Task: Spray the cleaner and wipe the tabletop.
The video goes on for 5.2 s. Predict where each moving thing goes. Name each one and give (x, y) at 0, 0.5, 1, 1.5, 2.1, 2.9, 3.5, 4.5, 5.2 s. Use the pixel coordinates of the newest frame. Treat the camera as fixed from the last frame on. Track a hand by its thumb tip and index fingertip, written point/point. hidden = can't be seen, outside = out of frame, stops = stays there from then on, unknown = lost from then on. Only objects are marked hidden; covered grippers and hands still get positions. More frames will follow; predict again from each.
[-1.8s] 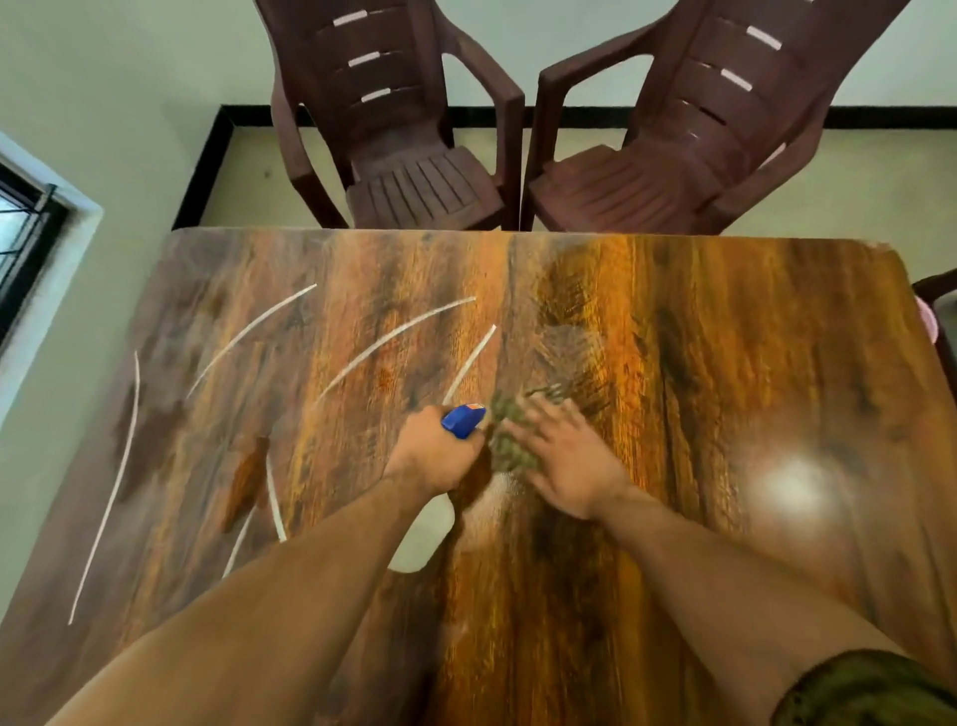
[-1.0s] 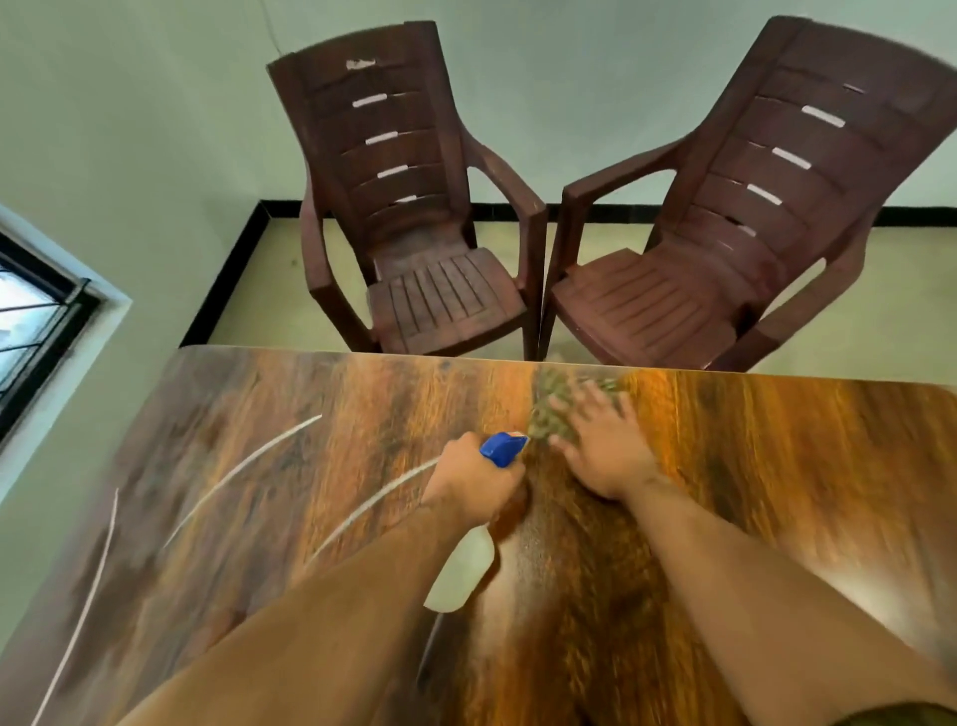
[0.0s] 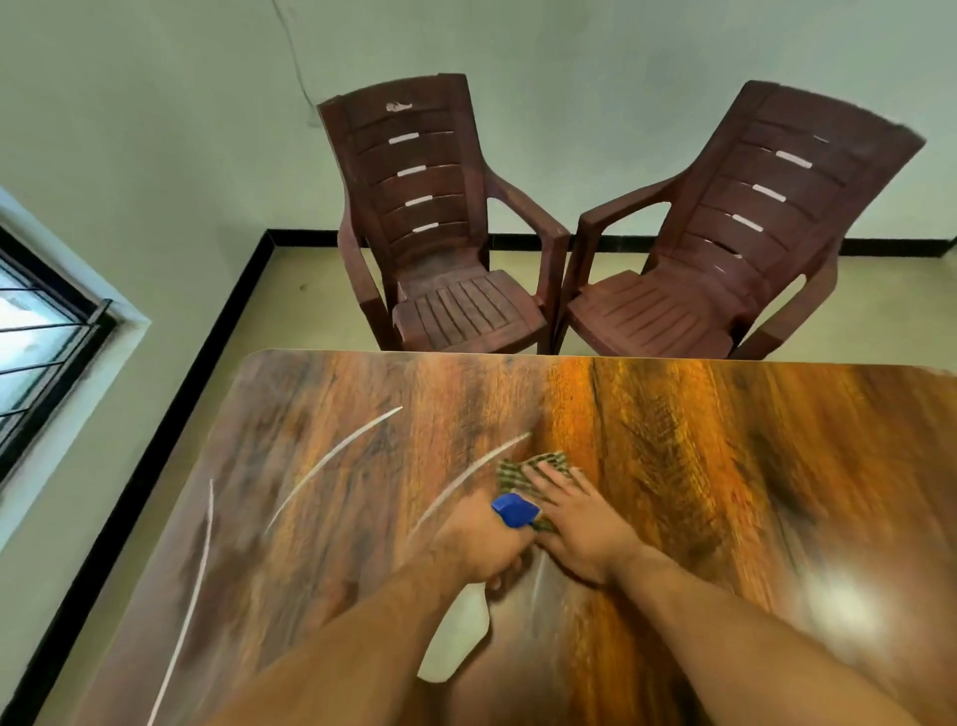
white spray bottle with blue nozzle: (471, 596) outside outside outside outside outside (415, 584) (393, 519) (278, 665)
green checkered cloth: (535, 482) (596, 643) outside outside outside (470, 708) (496, 467) (464, 364) (486, 497)
left hand: (528, 526)/(514, 542) (503, 725)/outside outside outside outside outside (449, 508)/(438, 529) (428, 454)/(402, 473) (341, 582)/(312, 597)
right hand: (534, 523)/(518, 478) (566, 675)/(586, 619) outside outside outside outside/(444, 676) (472, 498)/(476, 459) (451, 380)/(455, 350) (453, 525)/(465, 501)

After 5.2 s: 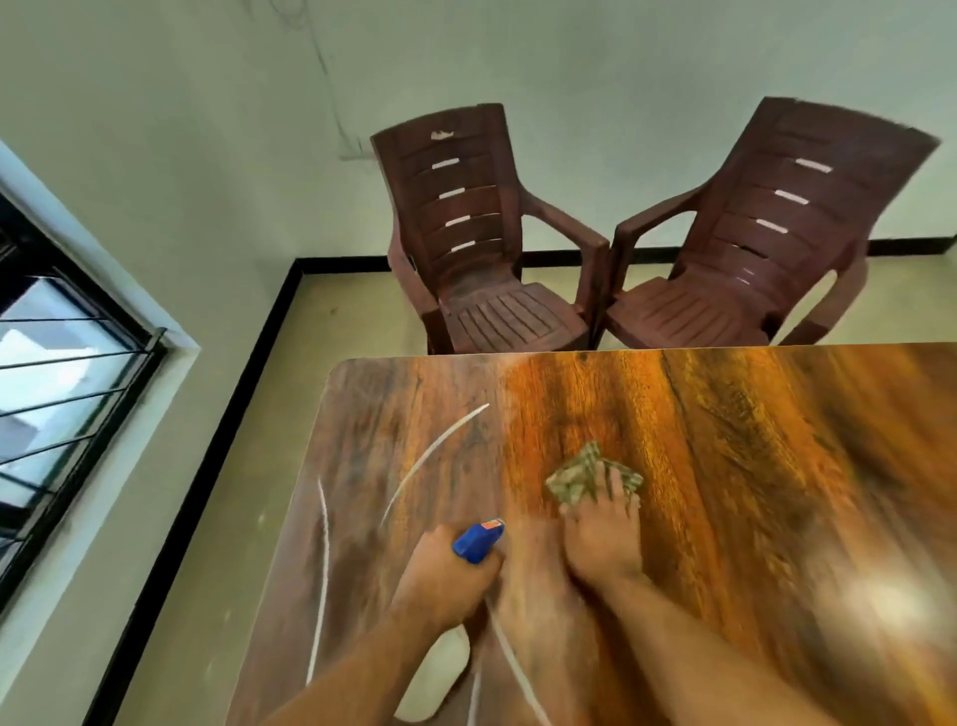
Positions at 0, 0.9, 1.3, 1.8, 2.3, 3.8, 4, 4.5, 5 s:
white spray bottle with blue nozzle: (449, 629) outside outside outside outside (342, 575) (362, 529) (379, 405) (379, 355)
green checkered cloth: (592, 477) outside outside outside outside (529, 682) (507, 608) (505, 511) (515, 462)
left hand: (493, 551)/(468, 566) outside outside outside outside (422, 589)/(400, 571) (439, 536)/(412, 526) (443, 402)/(434, 400) (432, 353)/(420, 357)
right hand: (566, 504)/(567, 485) outside outside outside outside (476, 665)/(538, 670) (460, 577)/(513, 577) (475, 481)/(515, 503) (495, 434)/(528, 458)

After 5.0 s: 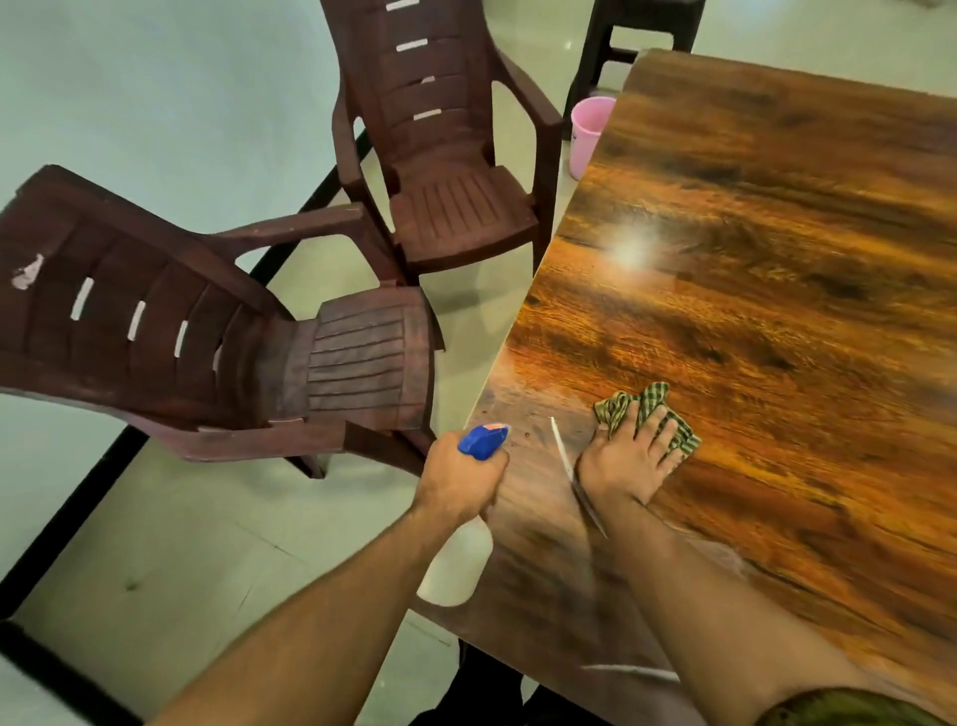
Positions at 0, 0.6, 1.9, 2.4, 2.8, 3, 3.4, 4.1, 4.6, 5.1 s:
white spray bottle with blue nozzle: (465, 524) (414, 547) outside outside outside outside outside outside (377, 715) outside
green checkered cloth: (644, 421) (504, 366) (847, 654) outside outside outside outside (486, 567) (561, 517) (496, 513)
left hand: (501, 450)/(492, 468) (448, 471)/(440, 489) (682, 689)/(648, 683) outside outside (638, 709)/outside (500, 706)/outside (432, 663)/(418, 681) (423, 657)/(397, 693) (422, 666)/(400, 690)
right hand: (604, 426)/(638, 407) (482, 394)/(486, 356) (823, 689)/(835, 630) outside outside outside outside (487, 616)/(479, 558) (538, 544)/(558, 500) (481, 549)/(485, 493)

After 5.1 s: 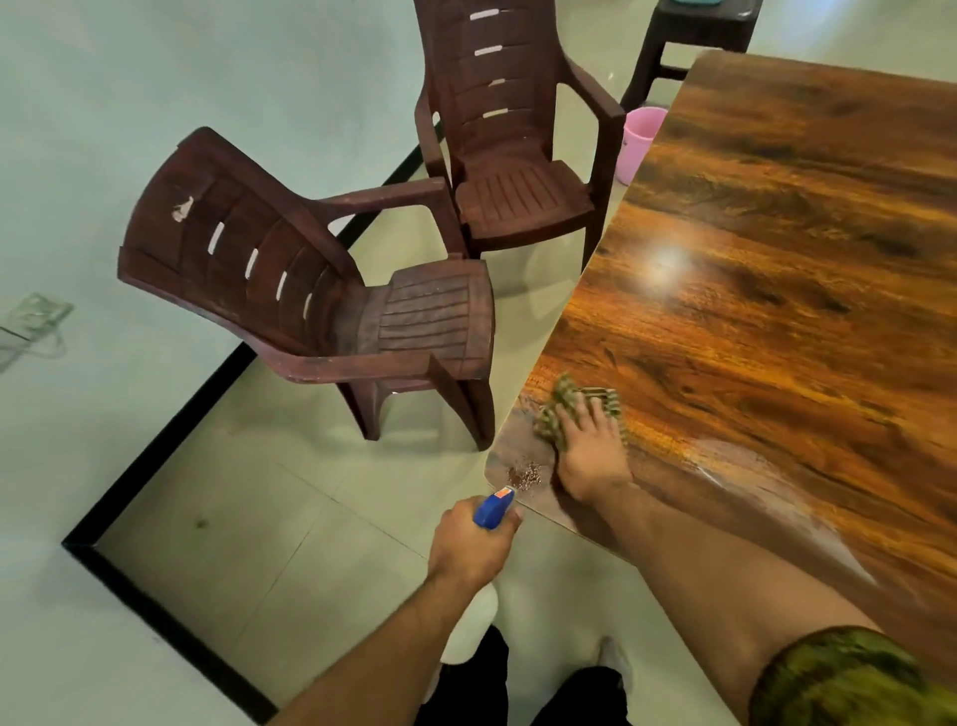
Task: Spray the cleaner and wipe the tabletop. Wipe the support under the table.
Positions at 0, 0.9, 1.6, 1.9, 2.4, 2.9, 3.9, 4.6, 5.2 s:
white spray bottle with blue nozzle: (478, 582) (766, 699) (672, 600) (549, 553) (448, 523) (489, 567) (705, 693) (606, 566) (615, 536)
green checkered cloth: (574, 412) outside (914, 570) (601, 445) (556, 407) (623, 540) outside (662, 574) (679, 537)
left hand: (520, 507)/(496, 534) (852, 657)/(809, 669) (724, 545)/(702, 566) (592, 501)/(580, 520) (486, 464)/(467, 488) (541, 522)/(516, 539) (756, 686)/(733, 689) (630, 558)/(617, 560) (645, 525)/(634, 526)
right hand: (561, 440)/(563, 397) outside (858, 563)/(899, 546) (576, 486)/(578, 436) (527, 433)/(544, 393) (643, 606)/(613, 524) (882, 713)/(852, 697) (669, 587)/(654, 568) (685, 539)/(673, 533)

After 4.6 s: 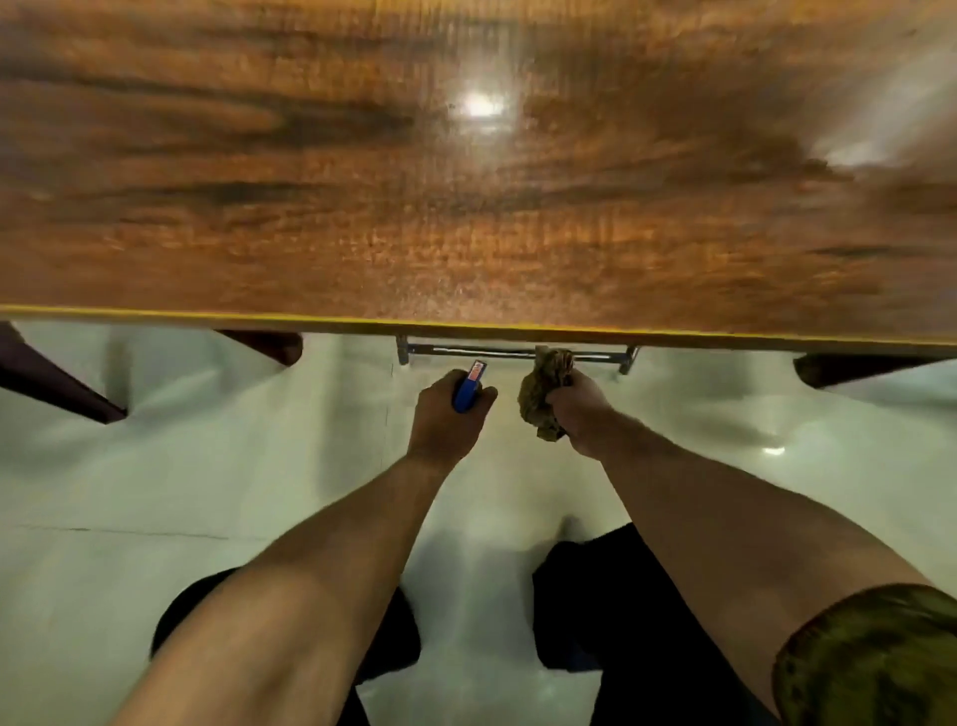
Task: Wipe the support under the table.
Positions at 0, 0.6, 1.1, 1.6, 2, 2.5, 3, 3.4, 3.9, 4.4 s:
white spray bottle with blue nozzle: (459, 419) (482, 383) (534, 403) (560, 422) (532, 414) (511, 411) (516, 407) (502, 411) (478, 410) (450, 403)
green checkered cloth: (544, 394) (561, 345) (643, 368) (644, 377) (601, 349) (592, 356) (568, 363) (573, 360) (521, 356) (466, 353)
left hand: (491, 391)/(473, 403) (513, 349)/(501, 357) (566, 376)/(554, 382) (596, 389)/(581, 397) (563, 376)/(551, 387) (538, 371)/(531, 378) (545, 369)/(539, 372) (528, 374)/(521, 379) (494, 371)/(491, 381) (465, 370)/(464, 376)
right hand: (559, 406)/(531, 390) (569, 343)/(552, 345) (635, 372)/(639, 366) (640, 375)/(637, 373) (593, 370)/(599, 337) (589, 381)/(592, 339) (586, 383)/(568, 342) (578, 381)/(575, 340) (527, 376)/(510, 338) (489, 369)/(458, 340)

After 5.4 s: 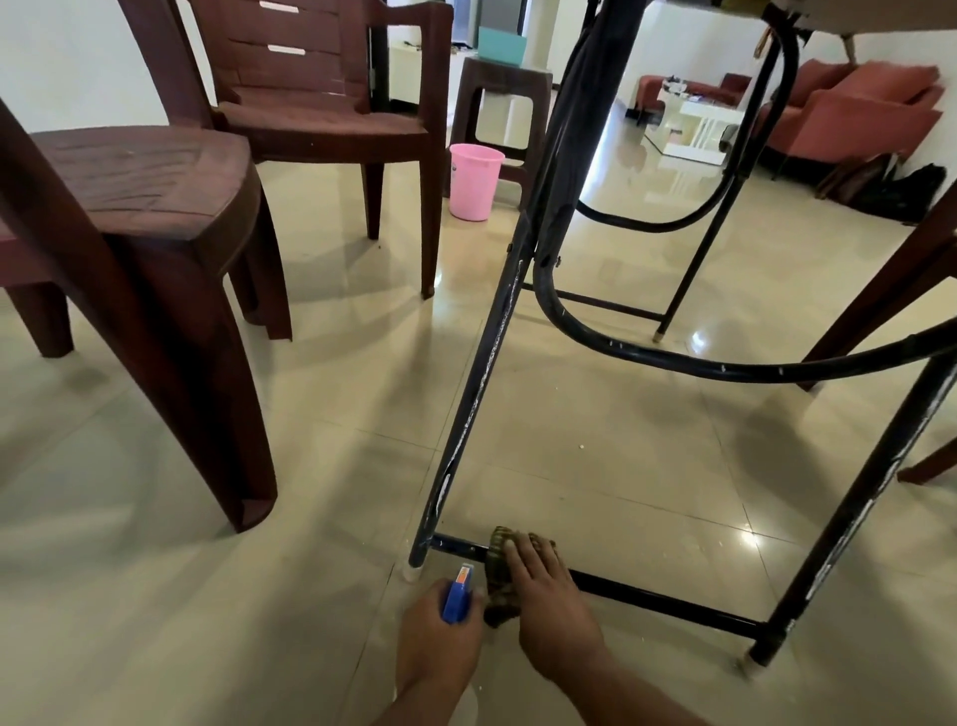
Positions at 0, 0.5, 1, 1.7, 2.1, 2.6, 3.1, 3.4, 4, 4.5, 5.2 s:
white spray bottle with blue nozzle: (452, 644) (433, 614) (427, 616) (561, 692) (514, 590) (457, 433) (487, 419) (433, 422) (415, 428) (428, 461) (402, 526)
green checkered cloth: (511, 569) (489, 542) (459, 535) (734, 630) (625, 518) (574, 293) (577, 183) (543, 248) (469, 317) (528, 364) (489, 407)
left hand: (481, 584)/(479, 594) (454, 561)/(453, 582) (453, 561)/(454, 580) (593, 610)/(586, 638) (549, 523)/(540, 548) (486, 356)/(482, 380) (513, 330)/(506, 354) (458, 352)/(454, 365) (429, 345)/(429, 367) (465, 368)/(457, 395) (444, 468)/(436, 480)
right hand: (533, 592)/(519, 522) (458, 570)/(472, 511) (457, 595)/(434, 534) (731, 682)/(747, 620) (622, 529)/(615, 516) (575, 303)/(593, 249) (556, 273)/(545, 177) (559, 319)/(531, 236) (477, 346)/(456, 283) (529, 357)/(513, 347) (505, 411)/(481, 398)

